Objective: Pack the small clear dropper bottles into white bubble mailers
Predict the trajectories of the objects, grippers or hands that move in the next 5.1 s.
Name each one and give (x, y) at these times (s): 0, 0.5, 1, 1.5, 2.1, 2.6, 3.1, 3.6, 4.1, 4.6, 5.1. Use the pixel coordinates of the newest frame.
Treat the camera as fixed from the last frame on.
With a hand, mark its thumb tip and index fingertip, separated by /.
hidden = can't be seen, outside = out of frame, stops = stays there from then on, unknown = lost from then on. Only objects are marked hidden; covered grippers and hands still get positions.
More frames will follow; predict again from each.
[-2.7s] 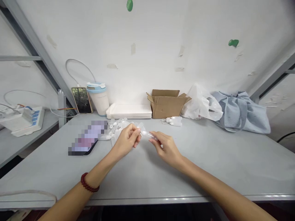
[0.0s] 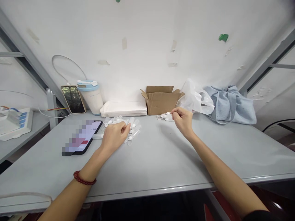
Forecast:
small clear dropper bottle: hidden (169, 117) (171, 117) (152, 119) (147, 125) (146, 126) (146, 126) (146, 128) (146, 126) (145, 128) (144, 132)
left hand: (130, 125)/(122, 134) (130, 125)/(123, 134) (131, 126)/(124, 135) (133, 124)/(134, 122) (136, 124)/(135, 133) (135, 124)/(135, 133) (135, 124)/(135, 133) (136, 124)/(134, 133) (135, 124)/(136, 132) (136, 124)/(132, 134) (139, 127)/(135, 135)
right hand: (176, 114)/(172, 115) (172, 119)/(168, 114) (170, 117)/(167, 114) (155, 123)/(152, 118) (151, 128)/(147, 123) (150, 129)/(146, 124) (149, 130)/(145, 125) (149, 130)/(145, 126) (149, 129)/(146, 125) (148, 133)/(146, 130) (147, 135)/(147, 134)

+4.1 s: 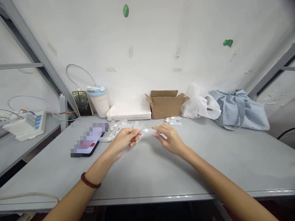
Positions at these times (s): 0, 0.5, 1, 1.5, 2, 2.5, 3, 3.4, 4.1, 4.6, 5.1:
small clear dropper bottle: (151, 131) (150, 133) (149, 136) (149, 133) hidden hidden hidden hidden hidden hidden hidden
small clear dropper bottle: hidden hidden hidden hidden hidden hidden (173, 124) (172, 126) (152, 133) (151, 136) (152, 136)
left hand: (140, 129)/(141, 137) (141, 128)/(137, 138) (144, 131)/(140, 139) (141, 128)/(139, 137) (123, 121)/(121, 127) (123, 121)/(122, 127) (130, 125)/(128, 132) (131, 126)/(128, 133) (145, 134)/(144, 140) stops
right hand: (154, 134)/(150, 130) (152, 138)/(150, 135) (152, 140)/(151, 139) (151, 138)/(150, 134) (166, 125)/(165, 122) (177, 126)/(175, 122) (177, 128)/(173, 124) (171, 128)/(170, 127) (156, 132)/(153, 138) (153, 135)/(150, 141) (153, 135)/(150, 141)

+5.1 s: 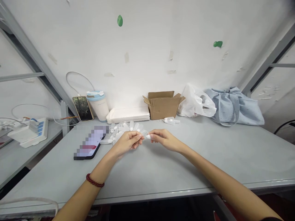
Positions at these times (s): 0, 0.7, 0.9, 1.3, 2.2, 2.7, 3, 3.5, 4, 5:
left hand: (145, 135)/(143, 141) (144, 135)/(143, 141) (145, 134)/(143, 141) (145, 135)/(144, 142) (146, 139)/(144, 146) (142, 137)/(141, 142) (144, 139)/(143, 143) (143, 137)/(139, 143) (139, 133)/(136, 140) (125, 125)/(124, 132)
right hand: (151, 135)/(148, 141) (151, 134)/(150, 142) (151, 135)/(150, 142) (151, 136)/(150, 144) (149, 142)/(150, 149) (148, 138)/(149, 147) (147, 139)/(148, 148) (147, 138)/(146, 147) (149, 137)/(150, 146) (171, 123)/(168, 120)

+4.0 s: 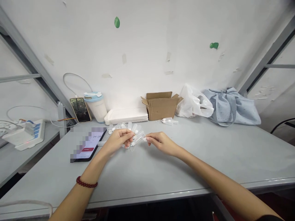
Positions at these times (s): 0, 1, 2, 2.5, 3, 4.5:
small clear dropper bottle: hidden (168, 122) (165, 119) (151, 129) stops
left hand: (137, 134)/(134, 141) (123, 127)/(122, 133) (127, 129)/(127, 134) (138, 137)/(139, 133) (142, 141)/(143, 143) (141, 135)/(141, 140)
right hand: (147, 138)/(147, 147) (169, 124)/(166, 121) (167, 121)/(166, 120) (155, 124)/(155, 131) (154, 124)/(155, 128) (153, 126)/(154, 129)

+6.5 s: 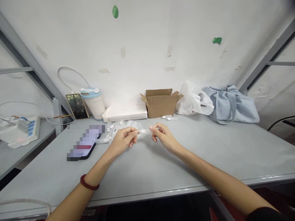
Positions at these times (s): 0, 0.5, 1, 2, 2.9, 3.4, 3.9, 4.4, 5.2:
small clear dropper bottle: hidden hidden hidden hidden (170, 120) (171, 121) (156, 126) (151, 134) (149, 136)
left hand: (139, 131)/(138, 136) (140, 132)/(138, 138) (140, 132)/(138, 138) (143, 136)/(141, 141) (115, 121)/(115, 126) (121, 122)/(120, 128) (136, 131)/(137, 131) (140, 134)/(141, 136) (141, 133)/(142, 136)
right hand: (150, 127)/(155, 133) (150, 127)/(155, 133) (149, 127)/(155, 135) (150, 127)/(157, 134) (174, 122)/(170, 120) (173, 124)/(170, 122) (155, 127)/(153, 128) (149, 134)/(147, 136) (148, 136)/(145, 138)

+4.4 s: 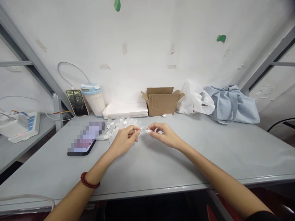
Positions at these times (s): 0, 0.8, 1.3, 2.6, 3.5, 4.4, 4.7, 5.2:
small clear dropper bottle: (151, 131) (149, 133) (150, 134) (148, 134) (147, 135) (144, 138) stops
small clear dropper bottle: (168, 115) (168, 115) (168, 115) (168, 115) (168, 115) (167, 120) (161, 121) (151, 128)
left hand: (141, 131)/(142, 133) (141, 130)/(142, 133) (142, 131)/(142, 135) (141, 133)/(142, 133) (143, 136)/(143, 140) (130, 127)/(132, 127) (137, 131)/(139, 130) (141, 133)/(140, 137)
right hand: (149, 132)/(147, 133) (148, 134)/(146, 135) (148, 133)/(145, 136) (145, 134)/(143, 135) (146, 133)/(145, 136) (166, 121)/(165, 120) (158, 120)/(157, 123) (150, 129)/(149, 129)

